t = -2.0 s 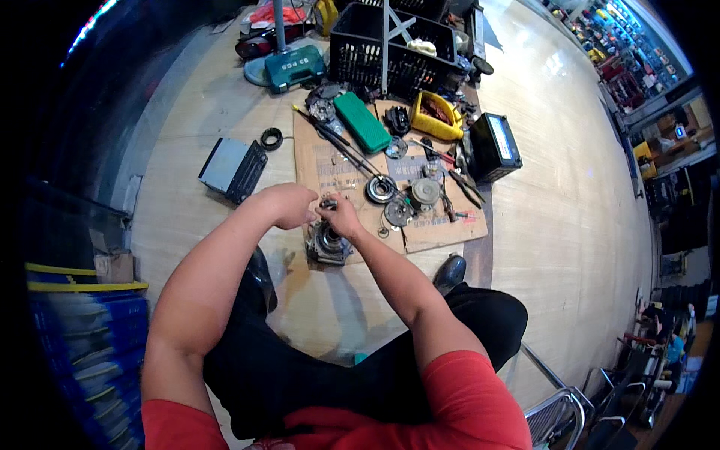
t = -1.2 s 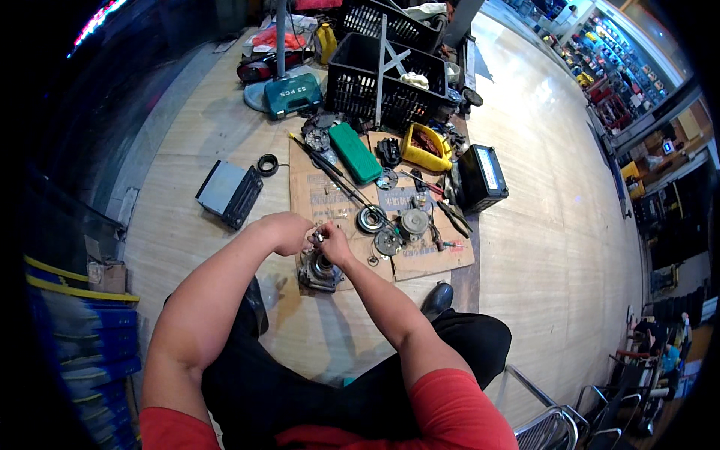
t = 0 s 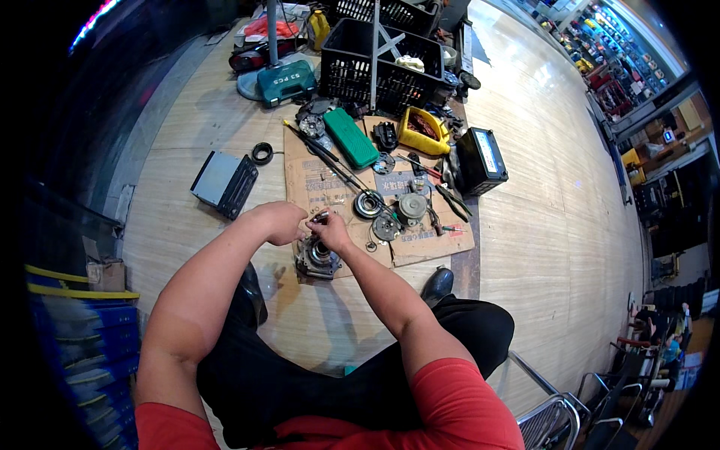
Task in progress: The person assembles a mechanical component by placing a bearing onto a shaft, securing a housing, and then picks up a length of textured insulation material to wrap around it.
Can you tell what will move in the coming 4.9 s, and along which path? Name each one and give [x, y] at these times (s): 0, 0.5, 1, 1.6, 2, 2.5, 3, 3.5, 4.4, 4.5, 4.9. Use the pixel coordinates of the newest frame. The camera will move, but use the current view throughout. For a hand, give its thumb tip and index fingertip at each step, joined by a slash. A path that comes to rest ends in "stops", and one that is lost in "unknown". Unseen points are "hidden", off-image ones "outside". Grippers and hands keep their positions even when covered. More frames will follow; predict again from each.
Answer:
L-shaped metal socket wrench: [318, 218] [308, 225] [322, 208] [306, 224] stops
right hand: [308, 223]/[310, 220] [309, 224]/[306, 219] [320, 209]/[319, 209] [312, 232]/[320, 228] stops

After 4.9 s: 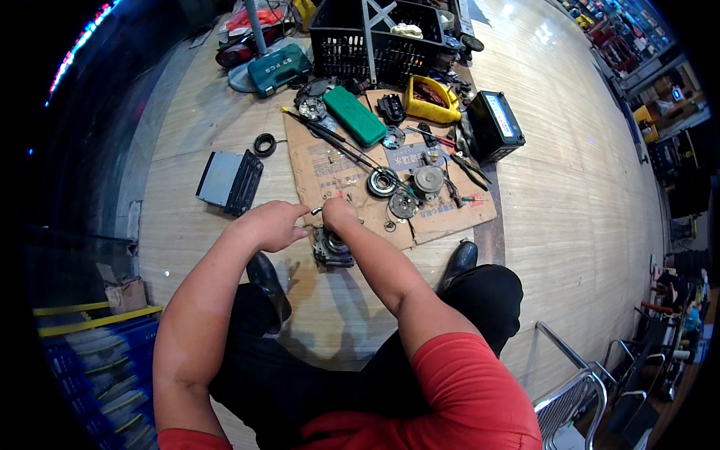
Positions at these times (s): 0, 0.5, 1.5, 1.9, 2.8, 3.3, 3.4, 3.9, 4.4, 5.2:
L-shaped metal socket wrench: [317, 210] [316, 211] [383, 206] [363, 202] [378, 214] stops
bundle of reddish copper wire: [432, 96] [432, 96] [432, 96] [432, 96] [432, 96] [423, 90] [423, 88] [421, 85] [548, 109] [605, 172]
left hand: [304, 236]/[304, 212] [303, 237]/[304, 213] [294, 250]/[298, 221] [291, 253]/[297, 226] [218, 334]/[220, 333] [326, 390]/[308, 391] [334, 391]/[313, 392] [333, 384]/[316, 381] [256, 309]/[254, 312] [282, 146]/[281, 125]
right hand: [330, 215]/[331, 212] [329, 215]/[330, 212] [379, 217]/[386, 216] [365, 211]/[366, 210] [423, 179]/[426, 178] [437, 106]/[441, 102] [436, 101]/[440, 97] [439, 96]/[444, 95] [536, 106]/[517, 102] [596, 159]/[578, 142]

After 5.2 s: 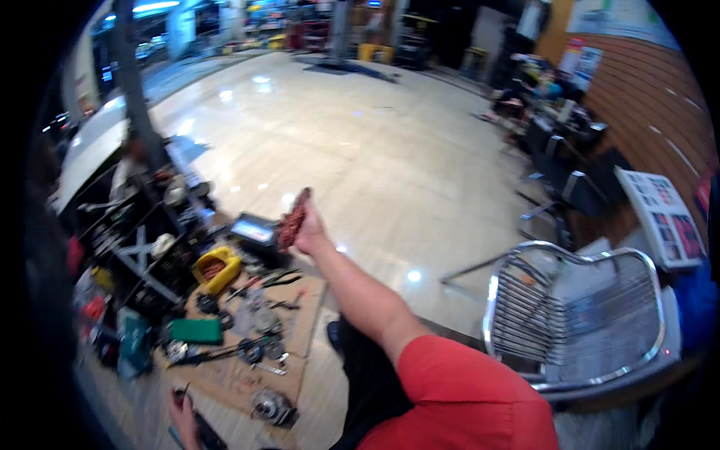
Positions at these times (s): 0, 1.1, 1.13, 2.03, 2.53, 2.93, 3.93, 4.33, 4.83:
bundle of reddish copper wire: [294, 220] [302, 207] [300, 207] [201, 301] [188, 345] [190, 351] [192, 349] [195, 356] [203, 346]
left hand: [180, 401]/[168, 391] [210, 404]/[193, 389] [210, 405]/[194, 389] [239, 348]/[243, 340] [238, 358]/[229, 355] [236, 358]/[224, 349] [227, 359]/[225, 350] [230, 358]/[227, 353] [218, 354]/[231, 350]
right hand: [303, 196]/[284, 203] [335, 187]/[309, 194] [334, 186]/[307, 193] [236, 258]/[225, 273] [230, 268]/[209, 286] [223, 285]/[210, 292] [218, 288]/[202, 298] [218, 303]/[206, 305] [223, 276]/[213, 297]

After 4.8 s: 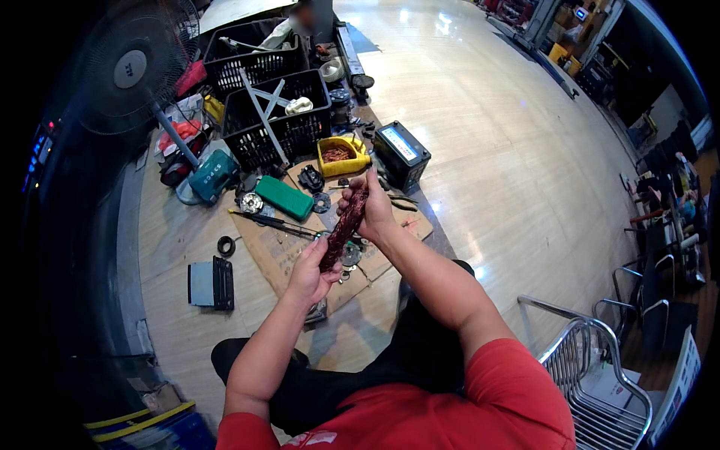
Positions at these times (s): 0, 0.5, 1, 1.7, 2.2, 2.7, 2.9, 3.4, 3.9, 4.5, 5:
bundle of reddish copper wire: [345, 227] [340, 220] [319, 233] [319, 229] [320, 225] [323, 210] [320, 212] [320, 217] [330, 209] [325, 204] [295, 232]
left hand: [319, 236]/[335, 239] [336, 244]/[337, 238] [308, 237]/[331, 235] [303, 235]/[331, 236] [308, 232]/[325, 245] [318, 238]/[326, 244] [322, 240]/[324, 246] [307, 234]/[325, 237] [312, 239]/[323, 235] [296, 236]/[309, 237] [286, 220]/[294, 218]
right hand: [375, 168]/[351, 180] [367, 166]/[337, 178] [330, 186]/[316, 200] [325, 197]/[318, 210] [320, 201]/[316, 212] [315, 209]/[314, 212] [314, 206]/[312, 211] [330, 191]/[316, 206] [337, 187]/[322, 199] [313, 210]/[313, 219] [302, 259]/[303, 240]

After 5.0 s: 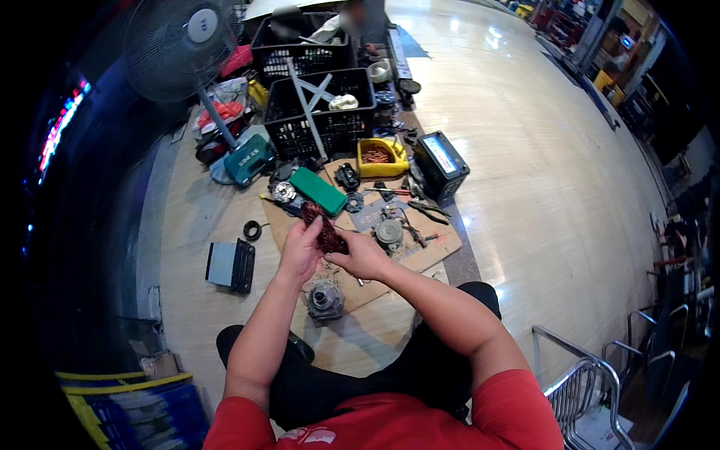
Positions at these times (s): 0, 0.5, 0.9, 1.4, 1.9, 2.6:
bundle of reddish copper wire: [324, 229] [308, 226] [309, 224] [312, 226] [311, 226] [305, 227]
left hand: [316, 217]/[325, 216] [288, 214]/[294, 204] [288, 216]/[289, 197] [289, 221]/[292, 201] [288, 216]/[293, 200] [275, 213]/[288, 202]

